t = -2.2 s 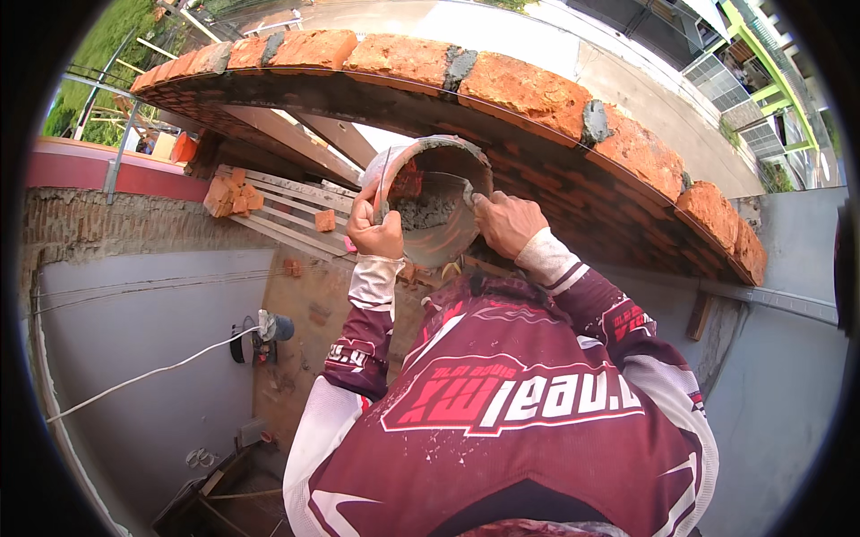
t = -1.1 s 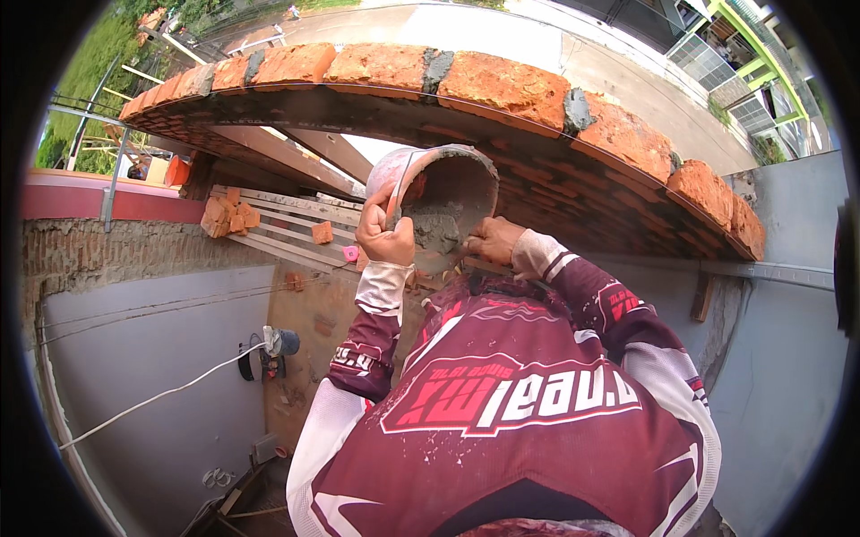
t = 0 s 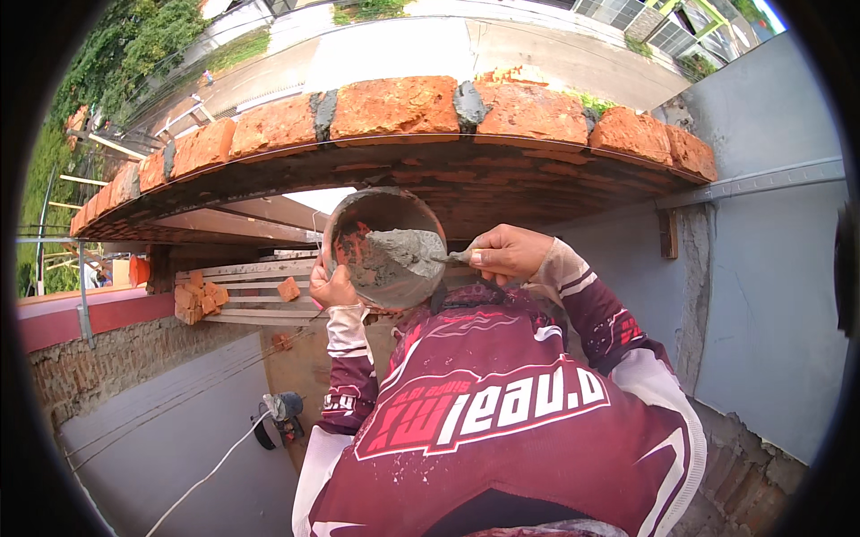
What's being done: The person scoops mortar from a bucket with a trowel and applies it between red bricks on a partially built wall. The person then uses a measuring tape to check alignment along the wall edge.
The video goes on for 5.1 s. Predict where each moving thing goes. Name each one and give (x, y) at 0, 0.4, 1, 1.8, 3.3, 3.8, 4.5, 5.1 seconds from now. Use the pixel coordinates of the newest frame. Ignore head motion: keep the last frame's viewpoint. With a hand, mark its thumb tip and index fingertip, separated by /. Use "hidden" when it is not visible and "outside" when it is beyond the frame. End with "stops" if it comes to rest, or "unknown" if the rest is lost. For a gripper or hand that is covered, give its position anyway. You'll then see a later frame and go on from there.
small pink mortar bucket: (384, 247) (384, 258) (388, 248) (393, 249) (397, 233) (421, 239) (414, 239) (405, 248)
trowel with wooden handle: (427, 254) (642, 156) (655, 158) (633, 146) (453, 221) (459, 251) (704, 165) (696, 166)
left hand: (340, 266)/(330, 251) (344, 265)/(336, 254) (351, 258)/(345, 238) (356, 255)/(348, 237) (369, 250)/(358, 259) (370, 251)/(366, 241) (367, 251)/(360, 253) (360, 261)/(354, 260)
right hand: (478, 257)/(480, 271) (672, 209)/(670, 184) (668, 194)/(674, 186) (645, 179)/(649, 168) (474, 243)/(478, 235) (505, 271)/(503, 279) (702, 193)/(710, 202) (702, 201)/(700, 202)

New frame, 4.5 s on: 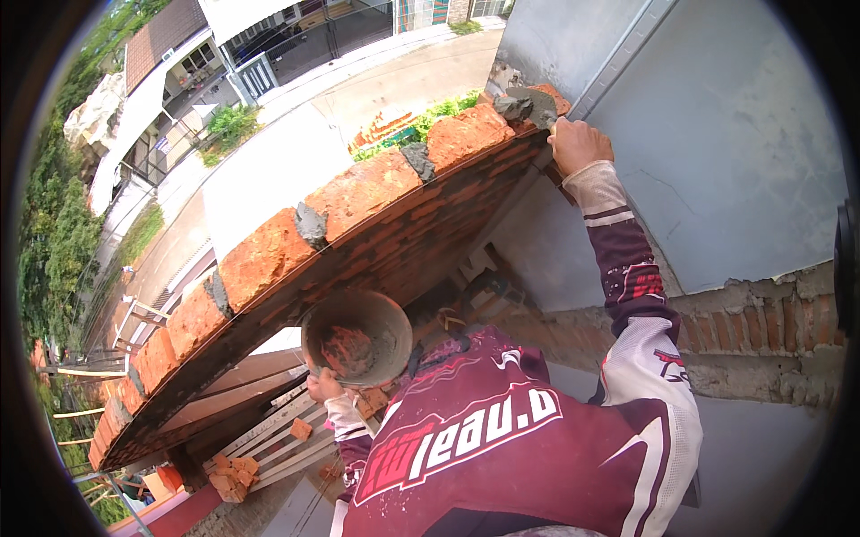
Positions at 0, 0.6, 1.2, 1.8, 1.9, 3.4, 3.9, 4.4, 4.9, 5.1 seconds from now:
trowel with wooden handle: (539, 111) (532, 118) (537, 112) (534, 108) (536, 107) (546, 118) (539, 117) (561, 109) (543, 90) (554, 83)
right hand: (553, 136)/(567, 137) (557, 143)/(558, 145) (551, 148)/(560, 146) (551, 133)/(562, 129) (555, 130)/(565, 127) (575, 124)/(586, 141) (569, 116)/(575, 136) (578, 115)/(581, 133) (552, 110)/(564, 108) (556, 113)/(567, 108)

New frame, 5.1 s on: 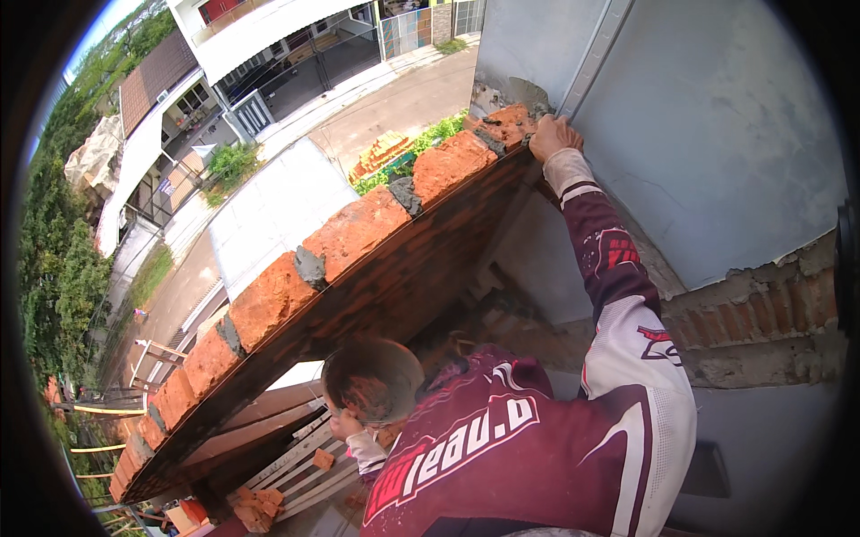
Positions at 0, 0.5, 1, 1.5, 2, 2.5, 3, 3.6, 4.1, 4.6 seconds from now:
small pink mortar bucket: (372, 381) (366, 377) (366, 376) (341, 388) (325, 406) (305, 428) (309, 436) (311, 444) (289, 444) (300, 452)
trowel with wooden handle: (532, 99) (540, 109) (381, 354) (328, 368) (358, 396) (333, 382) (302, 394) (329, 456) (304, 450) (309, 451)
left hand: (346, 411)/(344, 415) (340, 411)/(336, 416) (340, 403)/(333, 407) (332, 425)/(330, 433) (333, 434)/(332, 445) (318, 452)/(321, 466) (319, 459)/(317, 465) (319, 479)/(320, 485) (305, 483)/(303, 486) (307, 484)/(305, 488)
right hand: (538, 129)/(549, 122) (528, 132)/(538, 122) (426, 351)/(407, 339) (360, 376)/(346, 366) (374, 394)/(376, 392) (361, 385)/(357, 377) (331, 393)/(312, 386) (346, 439)/(348, 438) (323, 435)/(312, 431) (321, 425)/(308, 423)

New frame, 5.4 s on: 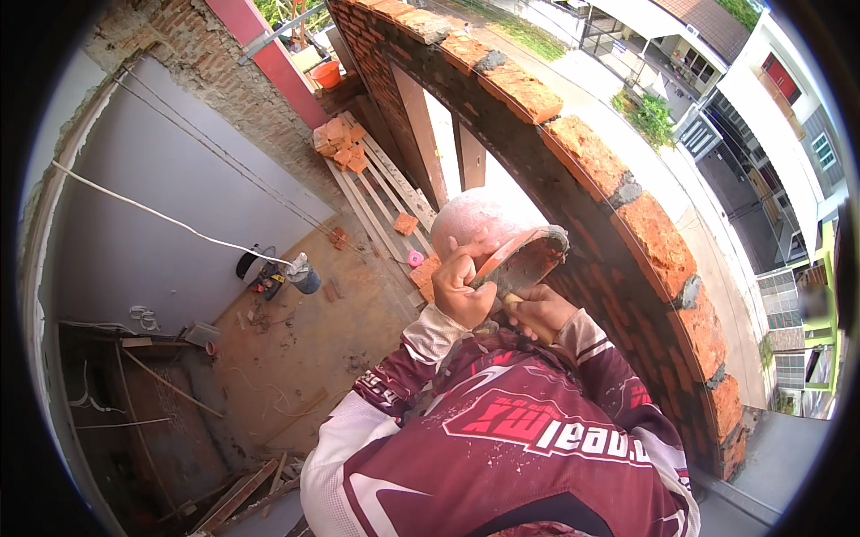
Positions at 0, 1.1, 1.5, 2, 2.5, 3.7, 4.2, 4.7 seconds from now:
small pink mortar bucket: (500, 244) (497, 233) (487, 222) (493, 243) (498, 228) (499, 233) (507, 246) (501, 240)
trowel with wooden handle: (508, 298) (508, 284) (537, 229) (499, 295) (517, 240) (516, 258) (501, 286) (521, 255)
left hand: (478, 274)/(467, 278) (472, 259)/(466, 256) (457, 239)/(449, 236) (485, 260)/(489, 241) (469, 244)/(468, 229) (458, 241)/(455, 226) (478, 259)/(467, 261) (467, 250)/(458, 251)
right hand: (514, 307)/(507, 308) (518, 292)/(508, 297) (554, 269)/(555, 253) (503, 302)/(499, 308) (532, 290)/(533, 265) (553, 283)/(544, 263) (510, 291)/(510, 306) (555, 288)/(552, 273)

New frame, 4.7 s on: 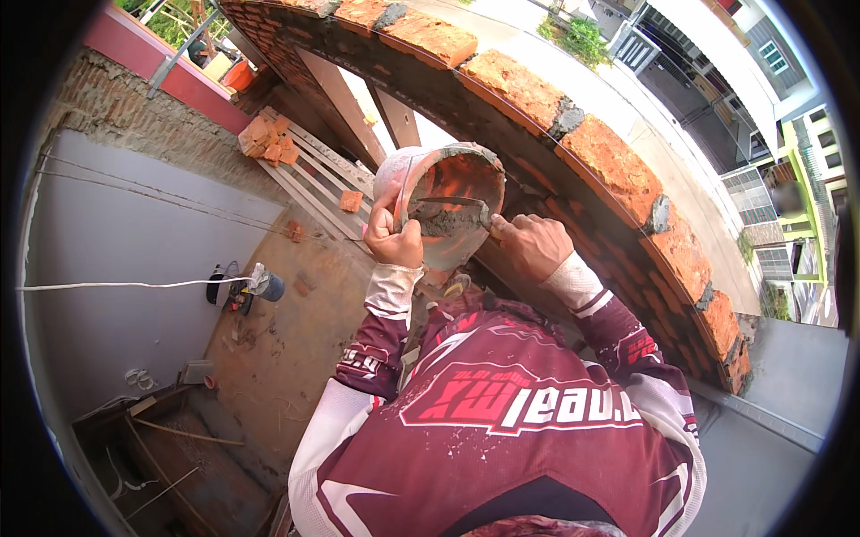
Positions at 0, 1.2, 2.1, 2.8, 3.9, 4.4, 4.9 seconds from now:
small pink mortar bucket: (439, 201) (408, 241) (400, 250) (397, 254) (399, 256) (402, 257) (406, 252)
trowel with wooden handle: (465, 212) (505, 47) (494, 49) (515, 50) (484, 39) (500, 64) (489, 48)
left hand: (407, 221)/(397, 226) (369, 264)/(364, 270) (364, 263)/(361, 278) (365, 273)/(362, 280) (368, 277)/(363, 284) (371, 276)/(365, 284) (372, 266)/(365, 277)
right hand: (510, 238)/(504, 223) (531, 70)/(540, 81) (570, 65)/(552, 62) (598, 68)/(581, 47) (516, 26)/(527, 36) (535, 65)/(541, 72) (525, 49)/(532, 47)

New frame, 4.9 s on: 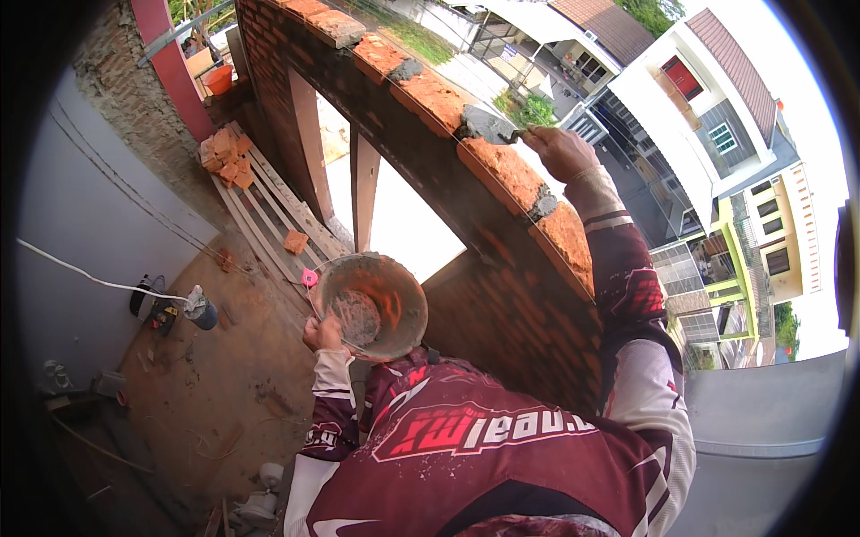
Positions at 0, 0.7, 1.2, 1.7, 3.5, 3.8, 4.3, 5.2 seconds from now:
small pink mortar bucket: (370, 307) (370, 306) (369, 305) (369, 298) (241, 427) (241, 427) (241, 427) hidden
trowel with wooden handle: (494, 129) (476, 134) (515, 139) (471, 247) hidden hidden hidden hidden
left hand: (330, 315)/(322, 326) (329, 310)/(320, 326) (329, 311)/(321, 322) (350, 308)/(348, 319) (388, 383)/(396, 368) (399, 365)/(403, 349) (410, 396)/(404, 398) (415, 403)/(412, 425)
right hand: (527, 138)/(530, 135) (500, 154)/(482, 154) (526, 186)/(509, 180) (513, 270)/(495, 268) (499, 389)/(499, 388) (500, 383)/(503, 386) (483, 365)/(489, 363) (491, 401)/(497, 399)

